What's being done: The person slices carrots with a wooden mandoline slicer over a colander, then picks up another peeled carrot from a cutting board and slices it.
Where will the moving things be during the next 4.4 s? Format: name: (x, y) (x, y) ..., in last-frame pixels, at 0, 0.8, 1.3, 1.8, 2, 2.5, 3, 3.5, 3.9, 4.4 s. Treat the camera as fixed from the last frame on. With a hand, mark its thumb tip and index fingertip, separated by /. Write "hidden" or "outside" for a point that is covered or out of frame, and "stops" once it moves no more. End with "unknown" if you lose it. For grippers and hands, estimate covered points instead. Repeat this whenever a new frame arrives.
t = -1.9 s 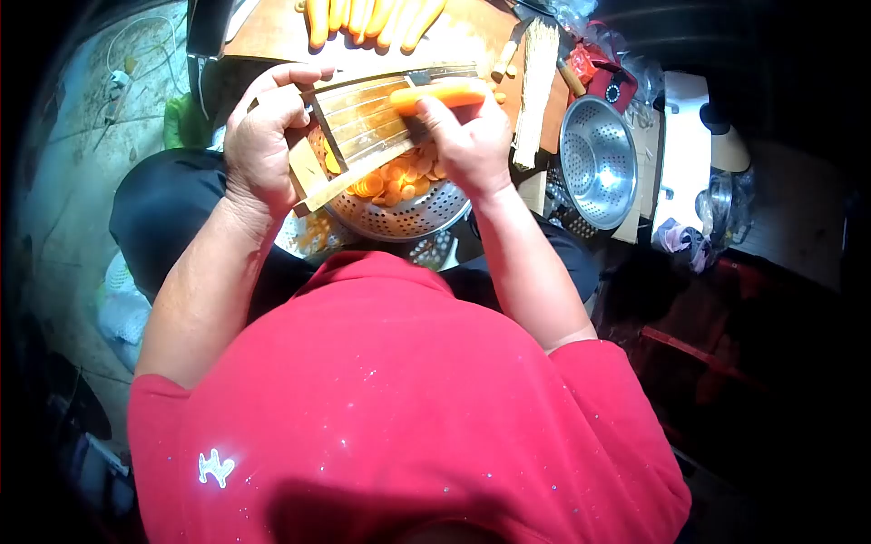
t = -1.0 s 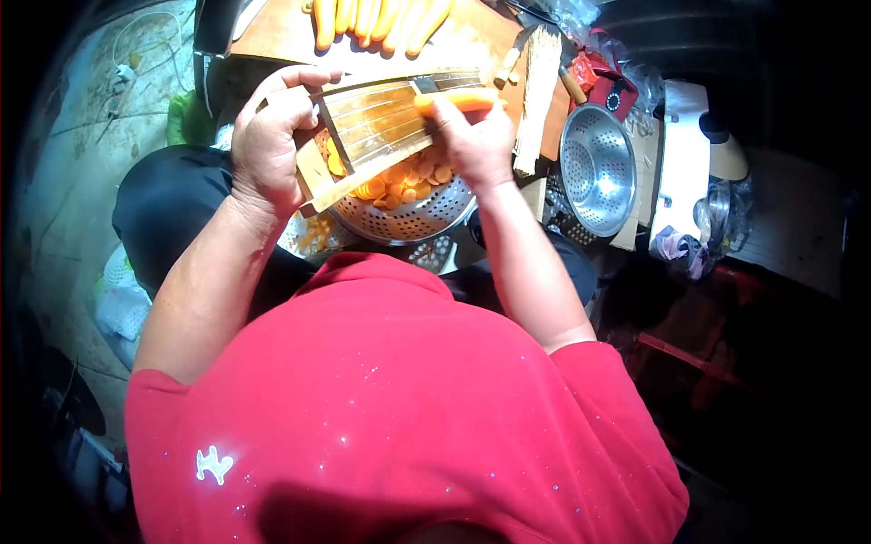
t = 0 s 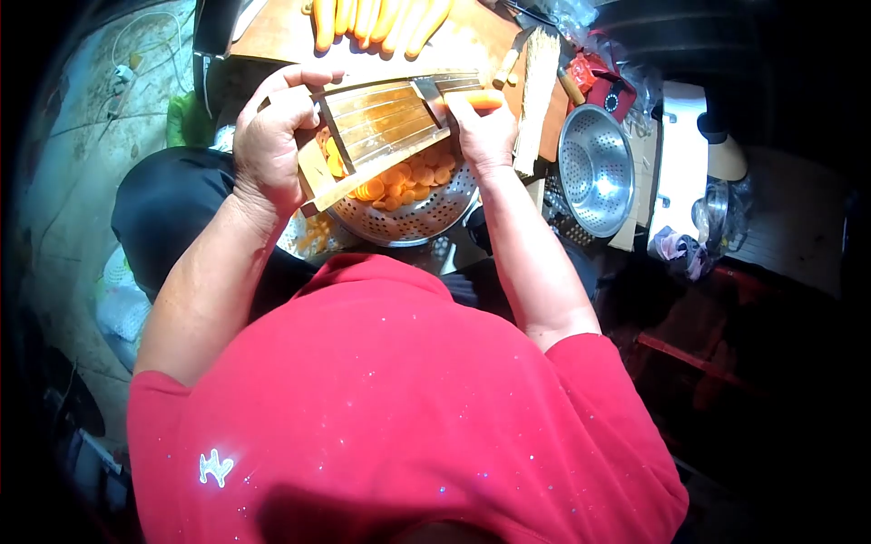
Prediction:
short peeled carrot: (470, 101) (470, 100) (473, 93) (467, 97) (437, 108) (471, 97) (470, 95) (458, 100) stops
right hand: (453, 96)/(462, 96) (476, 95)/(491, 86) (475, 80)/(487, 81) (470, 88)/(479, 89) (432, 107)/(447, 98) (468, 87)/(479, 90) (463, 88)/(478, 88) (454, 93)/(469, 94) stops

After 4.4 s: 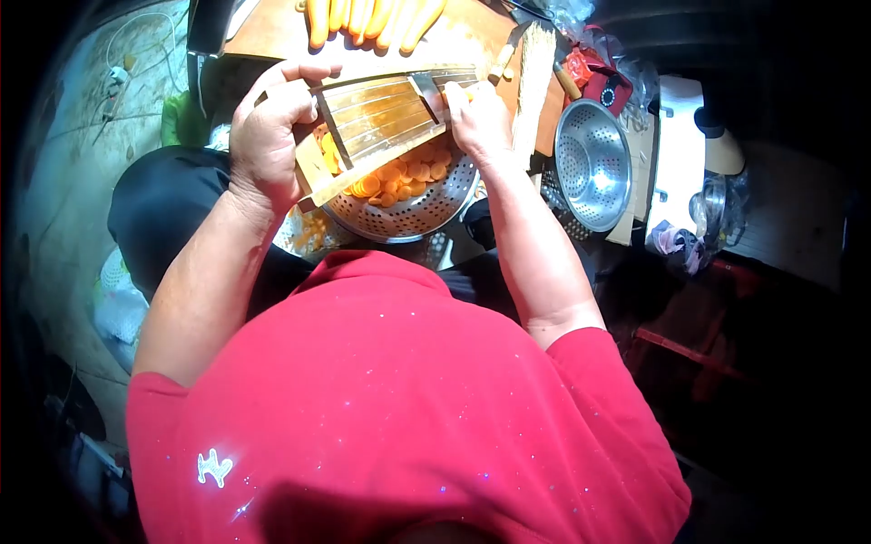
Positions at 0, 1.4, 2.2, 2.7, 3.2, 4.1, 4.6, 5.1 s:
short peeled carrot: (457, 95) (446, 101) (427, 107) (446, 99) (415, 111) (415, 109) (442, 93) (419, 105)
right hand: (453, 85)/(467, 93) (451, 102)/(444, 96) (423, 112)/(429, 105) (456, 95)/(451, 95) (421, 108)/(425, 109) (420, 106)/(424, 109) (447, 88)/(447, 98) (429, 104)/(433, 106)

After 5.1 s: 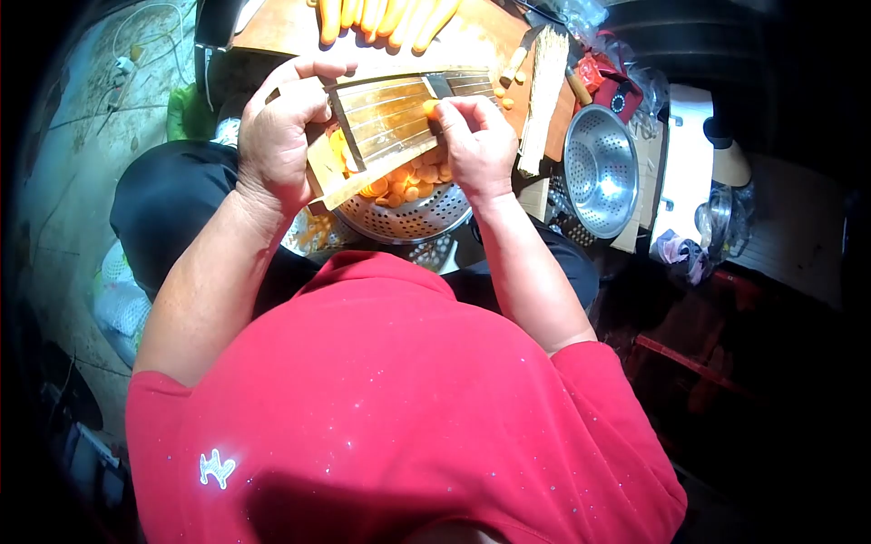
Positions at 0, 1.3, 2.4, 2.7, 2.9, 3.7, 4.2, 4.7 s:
wooden mandoline slicer: (392, 121) (393, 124) (409, 108) (405, 101) (399, 92) (408, 116) stops
short peeled carrot: (431, 107) (443, 106) (518, 90) (520, 89) (522, 89) (535, 85) hidden hidden
long peeled carrot: (437, 22) (437, 22) (437, 22) (437, 22) (437, 22) (527, 69) (520, 90) (518, 90)
left hand: (316, 104)/(341, 67) (317, 105)/(343, 67) (323, 104)/(342, 66) (325, 106)/(342, 67) (325, 108)/(344, 68) (325, 100)/(346, 66) (325, 98)/(348, 61) (327, 91)/(353, 55)
right hand: (442, 107)/(446, 110) (446, 106)/(454, 109) (522, 86)/(523, 90) (489, 56)/(491, 53) (451, 33)/(445, 16) (559, 69)/(564, 47) (530, 89)/(533, 69) (521, 109)/(524, 68)

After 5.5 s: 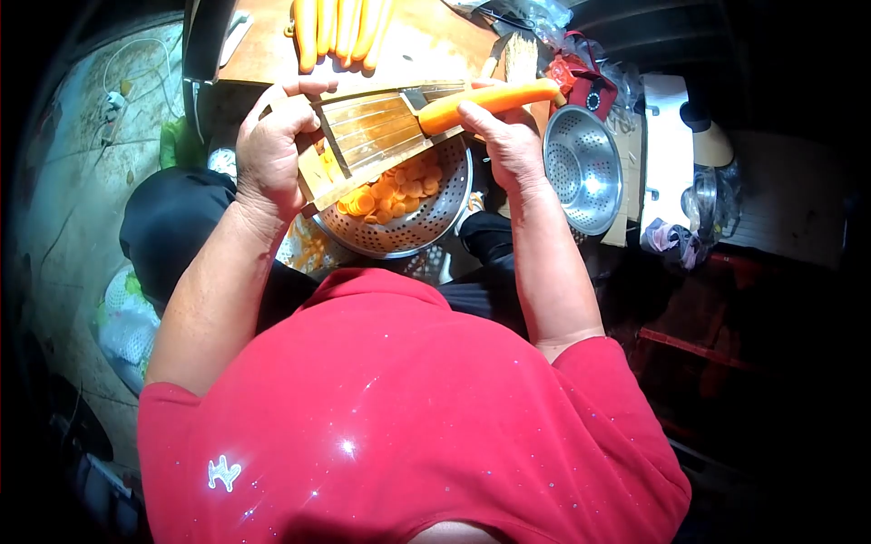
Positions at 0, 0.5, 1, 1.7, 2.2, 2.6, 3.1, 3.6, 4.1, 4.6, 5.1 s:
wooden mandoline slicer: (380, 133) (375, 133) (377, 131) (379, 133) (375, 138) (373, 140) (371, 140) (350, 145) (344, 147) (332, 148) (336, 150)
long peeled carrot: (487, 102) (478, 99) (484, 99) (484, 103) (462, 115) (466, 118) (477, 110) (470, 105) (452, 106) (422, 120) (441, 103)
left hand: (306, 118)/(324, 84) (305, 119)/(325, 85) (306, 117)/(324, 87) (305, 120)/(323, 87) (304, 123)/(322, 89) (303, 125)/(325, 91) (297, 127)/(315, 93) (268, 144)/(286, 106) (260, 137)/(275, 96) (243, 148)/(253, 107) (248, 150)/(259, 113)
right hand: (465, 110)/(474, 84) (449, 111)/(460, 79) (454, 105)/(463, 86) (450, 111)/(457, 93) (419, 130)/(436, 96) (425, 127)/(436, 107) (442, 111)/(441, 111) (427, 108)/(432, 103) (407, 114)/(411, 113) (366, 144)/(383, 114) (392, 113)/(400, 105)

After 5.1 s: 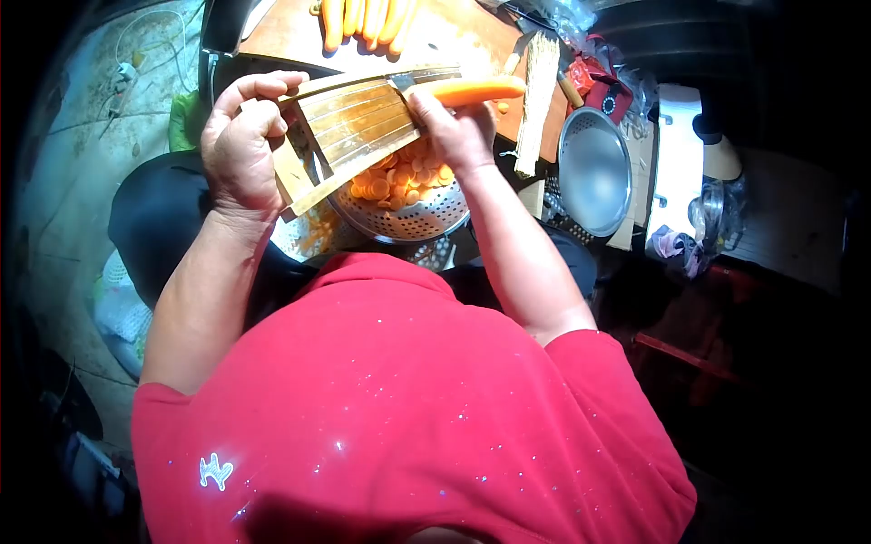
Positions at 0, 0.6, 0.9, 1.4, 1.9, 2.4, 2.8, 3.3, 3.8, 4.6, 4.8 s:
wooden mandoline slicer: (359, 128) (367, 126) (368, 122) (366, 126) (366, 125) (365, 124) (371, 123) (373, 122) stops
long peeled carrot: (465, 91) (474, 91) (476, 90) (473, 85) (475, 83) (467, 90) (471, 87) (446, 105) (452, 101) (471, 86) (474, 84)
left hand: (268, 122)/(282, 85) (277, 112)/(293, 75) (260, 90)/(287, 58) (259, 69)/(286, 71) (263, 71)/(288, 72) (262, 71)/(286, 70) (272, 66)/(293, 64) (274, 66)/(295, 65) (277, 66)/(298, 66) (282, 62)/(303, 58) (280, 58)/(304, 58)
right hand: (416, 98)/(423, 91) (432, 92)/(440, 99) (458, 87)/(467, 83) (446, 86)/(457, 78) (447, 87)/(457, 82) (436, 92)/(447, 84) (442, 87)/(447, 86) (409, 117)/(419, 100) (419, 105)/(425, 95) (441, 90)/(454, 86) (477, 76)/(488, 74)

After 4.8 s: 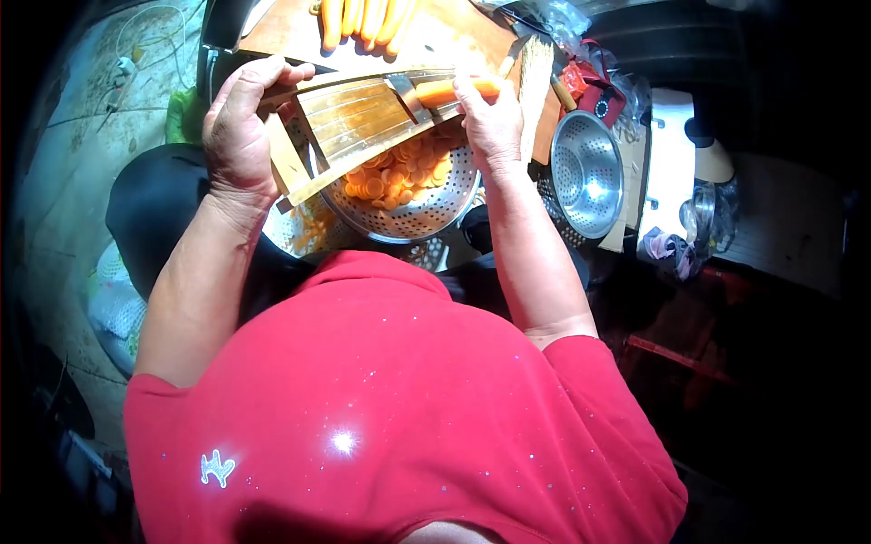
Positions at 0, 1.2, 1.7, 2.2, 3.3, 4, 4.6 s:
long peeled carrot: (457, 90) (458, 87) (439, 89) (412, 107) (453, 89) (411, 110) (445, 93)
right hand: (460, 81)/(471, 80) (458, 74)/(470, 81) (435, 79)/(444, 83) (403, 103)/(425, 92) (439, 81)/(457, 82) (393, 108)/(421, 103) (429, 86)/(442, 91)

